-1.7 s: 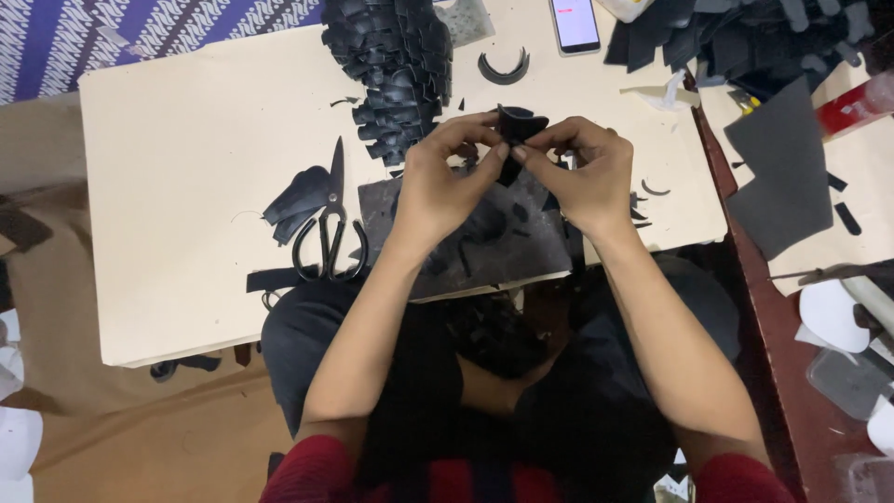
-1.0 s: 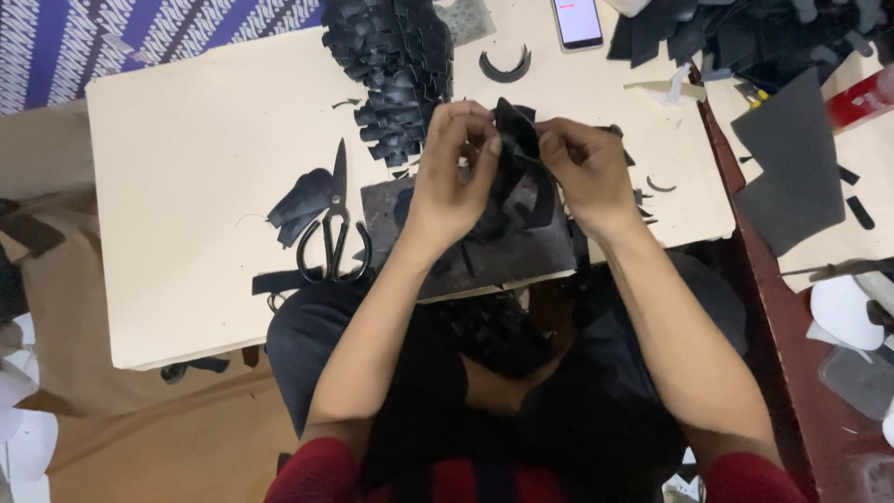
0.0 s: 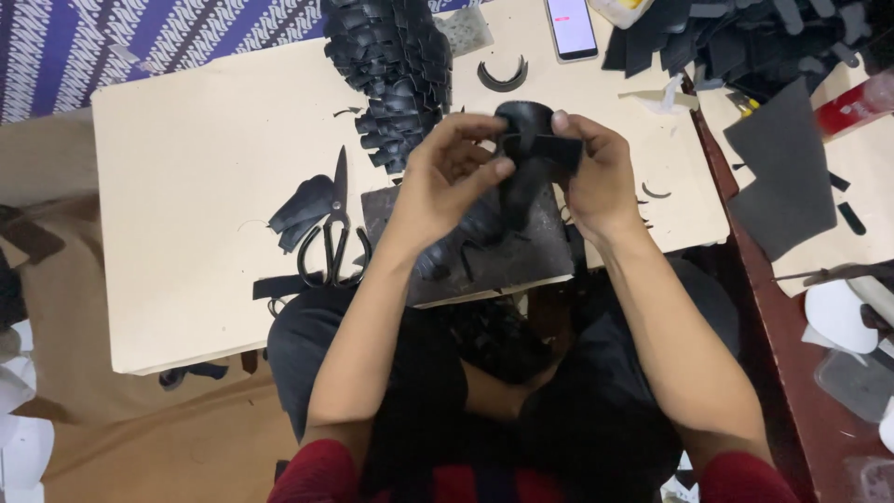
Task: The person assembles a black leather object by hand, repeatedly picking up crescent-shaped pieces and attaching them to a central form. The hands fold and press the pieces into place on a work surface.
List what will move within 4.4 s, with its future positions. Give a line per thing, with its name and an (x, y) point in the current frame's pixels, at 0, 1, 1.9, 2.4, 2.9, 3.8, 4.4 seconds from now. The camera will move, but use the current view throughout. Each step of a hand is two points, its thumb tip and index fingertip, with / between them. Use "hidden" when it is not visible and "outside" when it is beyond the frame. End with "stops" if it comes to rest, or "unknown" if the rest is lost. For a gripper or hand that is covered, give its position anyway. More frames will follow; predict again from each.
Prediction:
black leather tongue-shaped centre piece: (524, 154) (490, 170) (498, 160) (504, 152) (505, 166) (509, 170) (479, 176)
wide black leather strap: (548, 148) (503, 163) (515, 176) (552, 171) hidden hidden (498, 177)
left hand: (514, 167)/(504, 123) (472, 168)/(472, 152) (476, 153)/(477, 171) (496, 173)/(468, 184) (500, 178)/(490, 176) (501, 199)/(523, 162) (476, 164)/(473, 177)
right hand: (553, 108)/(537, 134) (521, 173)/(500, 165) (501, 176)/(501, 164) (599, 120)/(503, 161) (525, 178)/(523, 184) (522, 165)/(512, 163) (501, 190)/(496, 188)

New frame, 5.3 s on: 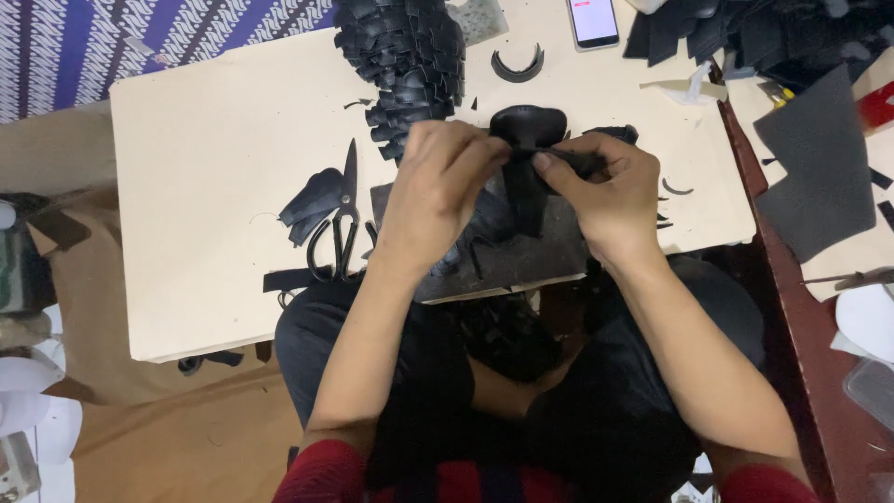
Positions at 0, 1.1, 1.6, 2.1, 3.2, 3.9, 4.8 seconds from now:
black leather tongue-shaped centre piece: (527, 156) (537, 146) (530, 147) (529, 154) (513, 173) (503, 180) (528, 161)
wide black leather strap: (556, 158) (540, 137) (535, 134) (529, 137) (510, 156) (501, 161) (531, 149)
left hand: (505, 159)/(507, 152) (524, 146)/(512, 135) (517, 133)/(515, 135) (509, 139)/(505, 143) (494, 145)/(505, 161) (504, 176)/(492, 163) (503, 156)/(512, 144)
right hand: (545, 154)/(553, 147) (563, 129)/(568, 147) (551, 133)/(554, 130) (539, 137)/(548, 130) (531, 152)/(564, 169) (515, 170)/(525, 138) (554, 147)/(553, 135)

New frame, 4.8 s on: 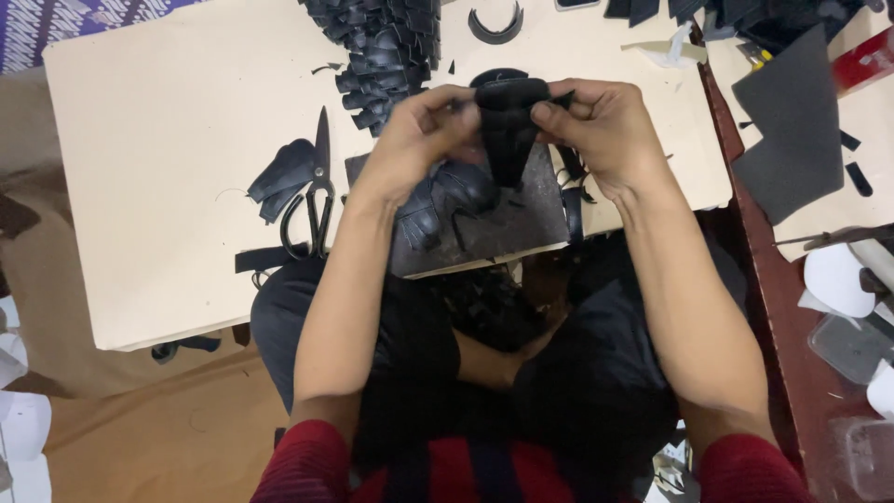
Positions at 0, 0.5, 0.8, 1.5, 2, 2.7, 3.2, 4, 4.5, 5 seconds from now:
black leather tongue-shaped centre piece: (508, 126) (514, 132) (511, 131) (413, 82) (434, 74) (487, 103) (492, 86) (485, 91) (491, 96) (487, 89)
wide black leather strap: (511, 113) (512, 114) (511, 112) (398, 60) (428, 58) (485, 87) (484, 75) (482, 85) stops
narrow black leather strap: hidden hidden hidden hidden (468, 171) (582, 82) (602, 91) (554, 106) (561, 111) (554, 114)
left hand: (482, 120)/(491, 107) (495, 115)/(497, 137) (484, 110)/(483, 142) (409, 76)/(401, 63) (426, 85)/(418, 73) (474, 103)/(487, 99) (480, 105)/(482, 99) (478, 106)/(470, 99) (497, 116)/(484, 111) (490, 102)/(478, 101)
right hand: (535, 111)/(534, 98) (521, 133)/(529, 101) (530, 119)/(539, 108) (537, 94)/(541, 98) (452, 190)/(472, 170) (515, 83)/(528, 88) (527, 79)/(556, 44) (483, 113)/(490, 109) (488, 107)/(497, 109) (493, 102)/(501, 105)

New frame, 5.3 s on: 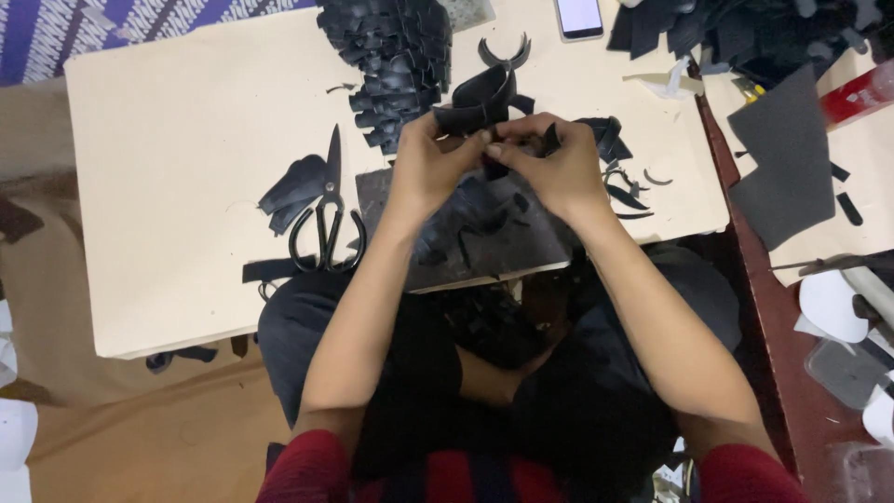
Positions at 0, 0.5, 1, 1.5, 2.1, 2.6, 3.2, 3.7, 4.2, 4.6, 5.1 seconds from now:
black leather tongue-shaped centre piece: (486, 116) (497, 125) (482, 113) (488, 117) (481, 107) (500, 121) (500, 121) (503, 118) (500, 122) (498, 123) (507, 116)
wide black leather strap: (476, 115) (491, 119) (471, 100) (480, 108) (474, 104) (491, 122) (492, 124) (492, 122) (498, 112) (500, 113) (506, 101)
narrow black leather strap: (549, 140) (566, 134) (547, 133) (538, 134) (528, 138) (542, 141) (543, 142) (540, 142) (535, 141) stops
left hand: (493, 135)/(483, 123) (490, 147)/(483, 138) (490, 132)/(482, 111) (494, 132)/(488, 118) (481, 128)/(477, 115) (503, 132)/(497, 126) (510, 141)/(501, 131) (491, 137)/(485, 157) (496, 127)/(495, 120) (490, 141)/(490, 131) (489, 130)/(474, 113)
right hand: (490, 148)/(497, 131) (497, 141)/(506, 135) (543, 125)/(527, 139) (514, 127)/(519, 113) (506, 118)/(501, 110) (517, 132)/(520, 131) (498, 138)/(509, 131) (500, 127)/(508, 122) (507, 134)/(508, 134) (511, 135)/(516, 134) (503, 139)/(518, 129)

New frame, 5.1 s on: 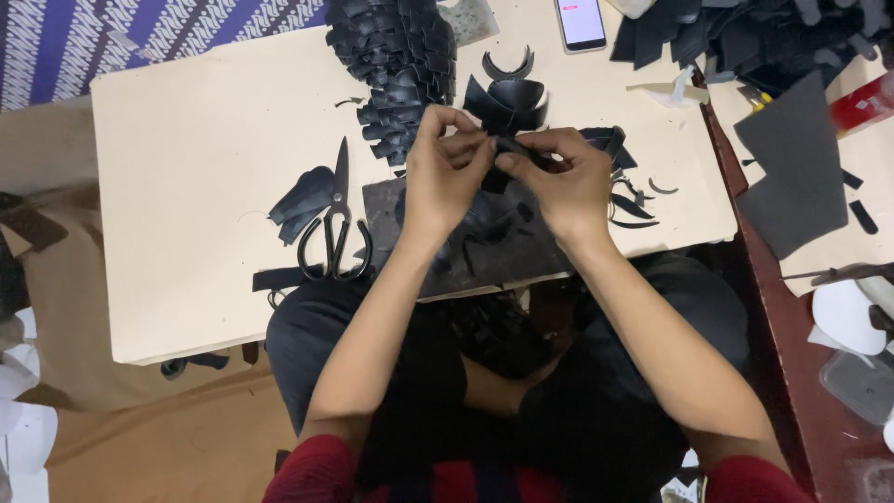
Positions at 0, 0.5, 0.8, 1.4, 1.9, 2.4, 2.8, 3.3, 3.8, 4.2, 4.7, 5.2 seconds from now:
black leather tongue-shaped centre piece: (506, 129) (511, 128) (513, 131) (502, 112) (502, 109) (497, 116) (498, 113) (500, 122) (492, 130) (489, 119) (501, 120) (498, 131)
wide black leather strap: (504, 115) (507, 118) (513, 116) (500, 96) (504, 92) (496, 98) (496, 94) (499, 107) (487, 115) (487, 103) (502, 103) (496, 115)
narrow black leather strap: (528, 151) (538, 147) (535, 146) (523, 127) (520, 123) (512, 133) (508, 124) (505, 136) (497, 142) (492, 138) (505, 134) (501, 144)
left hand: (489, 143)/(474, 127) (504, 151)/(503, 136) (496, 146)/(503, 137) (461, 127)/(470, 120) (472, 122)/(484, 120) (479, 124)/(469, 135) (479, 120)/(476, 134) (480, 131)/(446, 109) (505, 145)/(488, 118) (493, 136)/(472, 134) (510, 137)/(492, 141) (492, 152)/(477, 154)
right hand: (502, 151)/(517, 141) (505, 149)/(524, 137) (509, 152)/(524, 144) (523, 133)/(526, 134) (524, 127)/(526, 124) (525, 138)/(526, 135) (517, 130)/(517, 118) (513, 137)/(525, 145) (500, 139)/(516, 140) (507, 148)/(512, 138) (521, 135)/(518, 124) (508, 153)/(508, 132)

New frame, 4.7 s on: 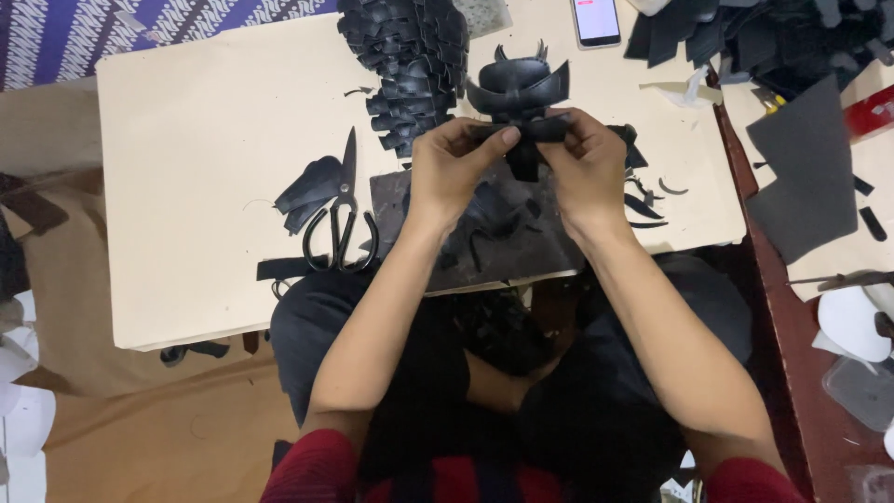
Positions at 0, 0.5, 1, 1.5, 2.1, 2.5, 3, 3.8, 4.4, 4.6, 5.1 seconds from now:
black leather tongue-shaped centre piece: (517, 115) (513, 126) (516, 119) (518, 121) (475, 110) (495, 97) (499, 108) (504, 114) (515, 116) (519, 116) (511, 121)
wide black leather strap: (518, 98) (511, 109) (511, 105) (516, 108) (468, 92) (487, 78) (495, 89) (499, 96) (514, 99) (518, 99) (511, 104)
narrow black leather strap: (520, 130) (515, 140) (510, 131) (516, 138) (470, 120) (492, 110) (498, 121) (510, 129) (517, 128) (520, 128) (517, 137)
left hand: (525, 132)/(507, 136) (507, 147)/(491, 148) (515, 135)/(466, 118) (507, 135)/(502, 126) (482, 127)/(463, 111) (493, 139)/(493, 109) (494, 154)/(502, 119) (507, 132)/(490, 138) (504, 129)/(502, 133) (507, 129)/(506, 135) (493, 131)/(491, 126)
right hand: (536, 132)/(533, 119) (521, 148)/(522, 127) (538, 129)/(546, 113) (525, 142)/(526, 118) (637, 88)/(643, 91) (567, 183)/(585, 181) (577, 124)/(591, 137) (518, 129)/(520, 122) (530, 136)/(528, 128) (533, 136)/(531, 127) (520, 139)/(519, 131)

